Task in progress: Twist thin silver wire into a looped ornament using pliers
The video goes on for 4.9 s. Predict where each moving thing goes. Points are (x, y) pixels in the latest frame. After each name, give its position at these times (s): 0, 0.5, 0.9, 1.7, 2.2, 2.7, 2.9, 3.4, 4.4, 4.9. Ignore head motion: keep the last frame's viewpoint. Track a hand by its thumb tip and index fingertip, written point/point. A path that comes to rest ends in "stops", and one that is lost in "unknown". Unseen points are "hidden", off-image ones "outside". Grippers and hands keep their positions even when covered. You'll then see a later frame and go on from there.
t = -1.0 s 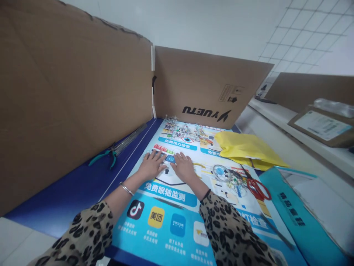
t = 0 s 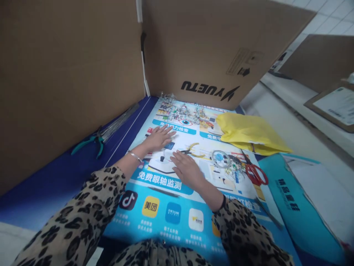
bunch of short silver wires: (159, 191) (159, 191) (159, 191) (159, 191) (159, 191) (159, 191) (159, 191) (159, 191) (159, 191) (154, 198)
left hand: (170, 140)/(175, 133) (157, 124)/(159, 117) (170, 143)/(173, 134) (158, 158)/(168, 156) (163, 166)/(168, 160) (163, 164)/(169, 158) (165, 166)/(166, 163) (164, 163)/(169, 155) (164, 164)/(168, 157) (168, 172)/(171, 170)
right hand: (175, 167)/(171, 158) (195, 153)/(192, 146) (197, 152)/(195, 145) (178, 167)/(174, 159) (174, 171)/(172, 164) (174, 171)/(170, 165) (178, 169)/(175, 164) (172, 178)/(166, 173) (173, 175)/(171, 170) (170, 193)/(168, 193)

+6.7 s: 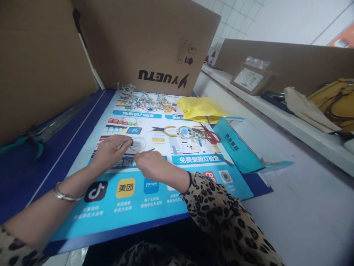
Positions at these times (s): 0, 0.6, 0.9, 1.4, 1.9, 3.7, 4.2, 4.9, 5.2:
bunch of short silver wires: (131, 156) (133, 142) (136, 149) (138, 149) (139, 152) (140, 159) (143, 159) (143, 158) (145, 157)
black smartphone: hidden hidden hidden hidden hidden outside (325, 204) (243, 188) (235, 186)
left hand: (131, 143)/(133, 142) (121, 137)/(130, 130) (134, 145)/(138, 136) (140, 151)/(145, 146) (139, 151)/(141, 154) (145, 157)/(142, 159) stops
right hand: (144, 164)/(140, 163) (142, 151)/(139, 149) (139, 153)/(137, 153) (141, 157)/(139, 161) (144, 159)/(147, 163) outside (315, 212)/(340, 205) (242, 200)/(253, 190) (233, 197)/(245, 186)

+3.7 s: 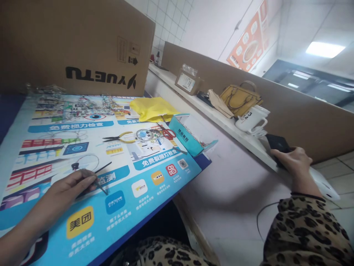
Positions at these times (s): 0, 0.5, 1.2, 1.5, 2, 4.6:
bunch of short silver wires: (93, 183) (96, 182) (96, 182) (97, 180) (95, 181) (83, 178)
black smartphone: (279, 146) (230, 161) (194, 168) (189, 169) (174, 164) hidden
left hand: (100, 177)/(97, 180) (99, 178)/(96, 179) (98, 177)/(97, 179) (101, 176)/(97, 180) (99, 177)/(97, 180) (84, 172)/(87, 177)
right hand: (270, 149)/(286, 149) (227, 167)/(235, 159) (195, 177)/(200, 167) (189, 177)/(195, 166) (175, 173)/(181, 160) (172, 148)/(171, 148)

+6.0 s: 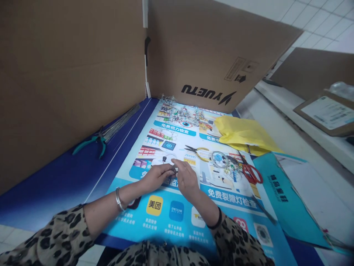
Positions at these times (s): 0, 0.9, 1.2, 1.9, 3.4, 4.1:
bunch of short silver wires: (174, 169) (161, 158) (155, 155) (158, 154) (167, 159) (184, 173)
left hand: (173, 171)/(176, 175) (162, 159)/(166, 164) (158, 155)/(161, 159) (160, 155)/(162, 158) (166, 161)/(168, 167) (184, 175)/(183, 182)

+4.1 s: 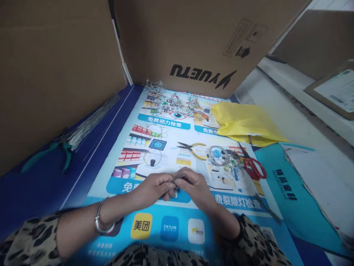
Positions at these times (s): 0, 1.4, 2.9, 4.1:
bunch of short silver wires: (175, 183) (174, 178) (184, 171) (172, 182)
left hand: (175, 185)/(175, 194) (158, 171)/(164, 170) (153, 180)/(153, 182) (164, 181)/(166, 184)
right hand: (176, 181)/(176, 184) (185, 183)/(181, 183) (188, 169)/(186, 169) (174, 182)/(169, 182)

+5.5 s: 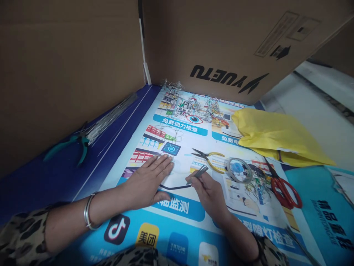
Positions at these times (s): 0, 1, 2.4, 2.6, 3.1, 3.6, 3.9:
bunch of short silver wires: (197, 174) (174, 179) (179, 205) stops
left hand: (171, 199)/(175, 166) (163, 169)/(169, 163) (173, 189)/(178, 188) (175, 191)/(176, 192) (193, 146)/(192, 148) (189, 146)/(189, 147) (189, 144)/(188, 146)
right hand: (192, 178)/(189, 179) (191, 194)/(187, 196) (188, 197)/(188, 201) (192, 195)/(190, 199) (205, 144)/(203, 149) (201, 146)/(196, 147) (197, 146)/(195, 145)

